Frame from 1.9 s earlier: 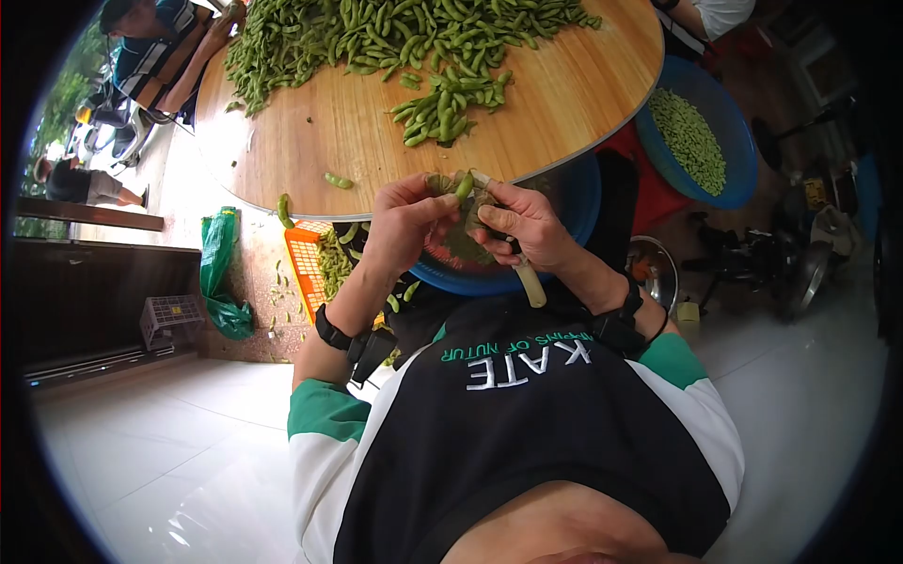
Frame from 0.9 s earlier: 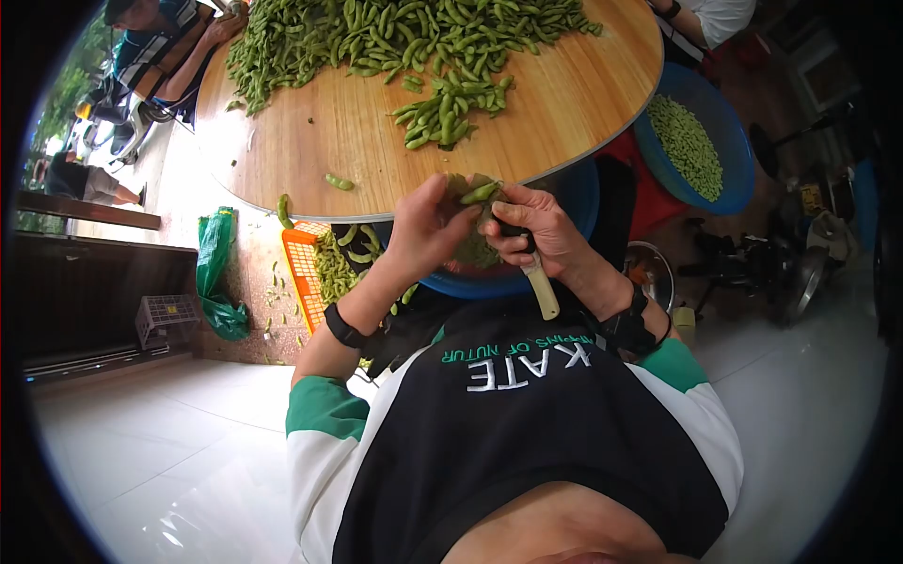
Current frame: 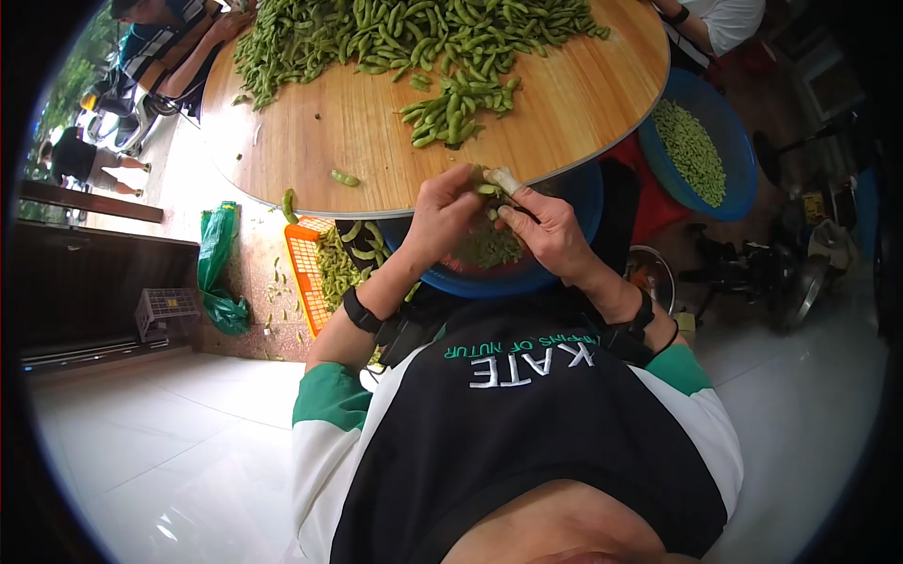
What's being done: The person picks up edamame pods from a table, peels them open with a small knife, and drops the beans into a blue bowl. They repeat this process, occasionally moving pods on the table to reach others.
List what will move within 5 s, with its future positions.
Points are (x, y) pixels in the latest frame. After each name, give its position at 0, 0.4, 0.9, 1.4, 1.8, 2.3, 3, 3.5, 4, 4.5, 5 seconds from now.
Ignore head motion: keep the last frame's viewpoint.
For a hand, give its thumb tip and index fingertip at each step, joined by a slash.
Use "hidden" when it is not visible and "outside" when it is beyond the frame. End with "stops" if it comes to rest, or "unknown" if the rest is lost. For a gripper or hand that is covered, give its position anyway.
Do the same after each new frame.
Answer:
small knife with cream handle: (543, 263) (546, 262) (534, 272) (523, 262) (523, 264) (536, 268) (534, 267) (538, 259) (541, 253) (566, 217) hidden
green edamame pod: hidden hidden hidden (456, 170) (477, 183) (485, 195) (489, 182) (502, 192) (492, 195) hidden hidden
left hand: (484, 187)/(493, 185) (485, 205)/(486, 186) (414, 159)/(412, 150) (445, 193)/(439, 183) (466, 208)/(467, 188) (464, 208)/(470, 190) (472, 188)/(474, 185) (486, 211)/(480, 210) (478, 213)/(475, 213) (355, 189)/(369, 167) (456, 134)/(443, 127)
right hand: (505, 212)/(491, 178) (510, 214)/(493, 191) (490, 222)/(472, 204) (490, 205)/(472, 195) (497, 204)/(470, 189) (505, 210)/(484, 208) (512, 202)/(487, 192) (501, 197)/(507, 176) (502, 198)/(500, 184) (476, 187)/(472, 164) (501, 214)/(501, 194)

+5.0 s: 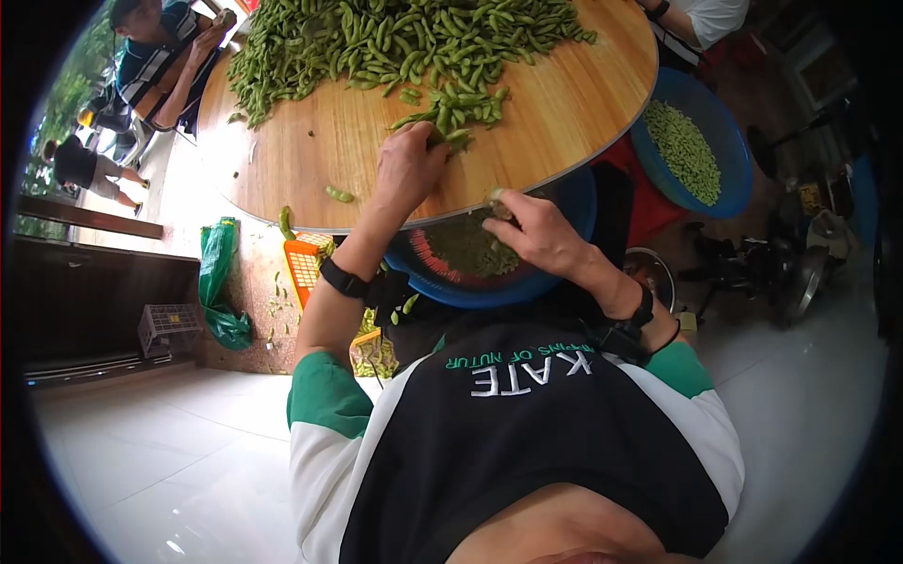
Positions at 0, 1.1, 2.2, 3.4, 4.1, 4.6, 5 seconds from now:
green edamame pod: hidden (486, 187) (489, 187) (507, 210) hidden hidden hidden
green edamame pod: hidden hidden hidden hidden (449, 149) (460, 170) (470, 188)
left hand: (446, 147)/(433, 141) (464, 193)/(475, 186) (472, 197)/(477, 209) (480, 222)/(482, 214) (375, 201)/(382, 189) (469, 155)/(462, 142) (461, 202)/(460, 192)
right hand: (492, 225)/(492, 205) (504, 207)/(482, 195) (500, 212)/(487, 199) (522, 220)/(523, 199) (510, 227)/(509, 214) (505, 224)/(498, 232) (506, 222)/(487, 214)

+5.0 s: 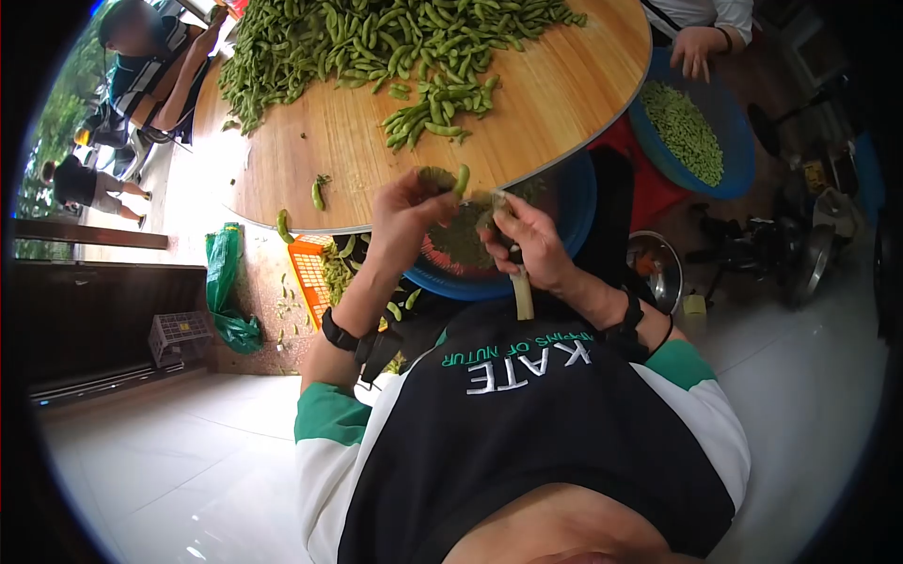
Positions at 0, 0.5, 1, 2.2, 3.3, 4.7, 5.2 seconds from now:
small knife with cream handle: (518, 274) (517, 272) (523, 275) hidden (527, 260) (532, 272) (538, 268)
green edamame pod: (461, 180) (472, 194) (473, 200) (484, 217) hidden hidden hidden
green edamame pod: (444, 130) (444, 130) (444, 130) (444, 130) (487, 181) (486, 190) (496, 206)
left hand: (453, 195)/(451, 184) (461, 209)/(461, 204) (457, 213)/(464, 206) (466, 238)/(462, 229) (474, 198)/(470, 188) (478, 205)/(477, 207) (487, 224)/(478, 225)
right hand: (500, 212)/(481, 205) (494, 211)/(473, 206) (495, 215)/(474, 202) (500, 209)/(495, 188) (507, 196)/(484, 179) (508, 210)/(487, 194) (506, 213)/(505, 191)

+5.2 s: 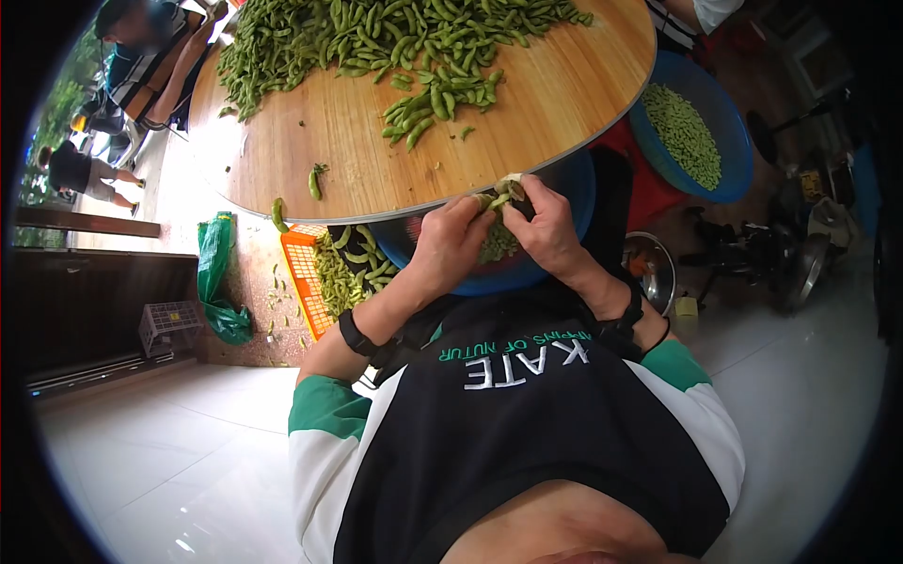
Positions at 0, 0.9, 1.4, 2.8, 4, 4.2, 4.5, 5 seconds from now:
small knife with cream handle: (538, 264) (548, 258) (546, 267) (560, 268) (510, 289) (512, 270) (513, 286) (514, 253)
green edamame pod: (498, 200) (506, 229) (513, 234) (533, 235) hidden hidden hidden hidden
left hand: (488, 218)/(478, 219) (483, 231)/(472, 215) (491, 231)/(486, 215) (445, 216)/(446, 206) (374, 273)/(372, 273) (331, 226)/(334, 214) (396, 132)/(389, 123) (440, 174)/(435, 162)
right hand: (507, 208)/(506, 186) (509, 223)/(504, 225) (516, 222)/(509, 222) (525, 220)/(523, 219) (423, 267)/(430, 246) (475, 213)/(468, 225) (487, 229)/(472, 236) (491, 188)/(470, 182)

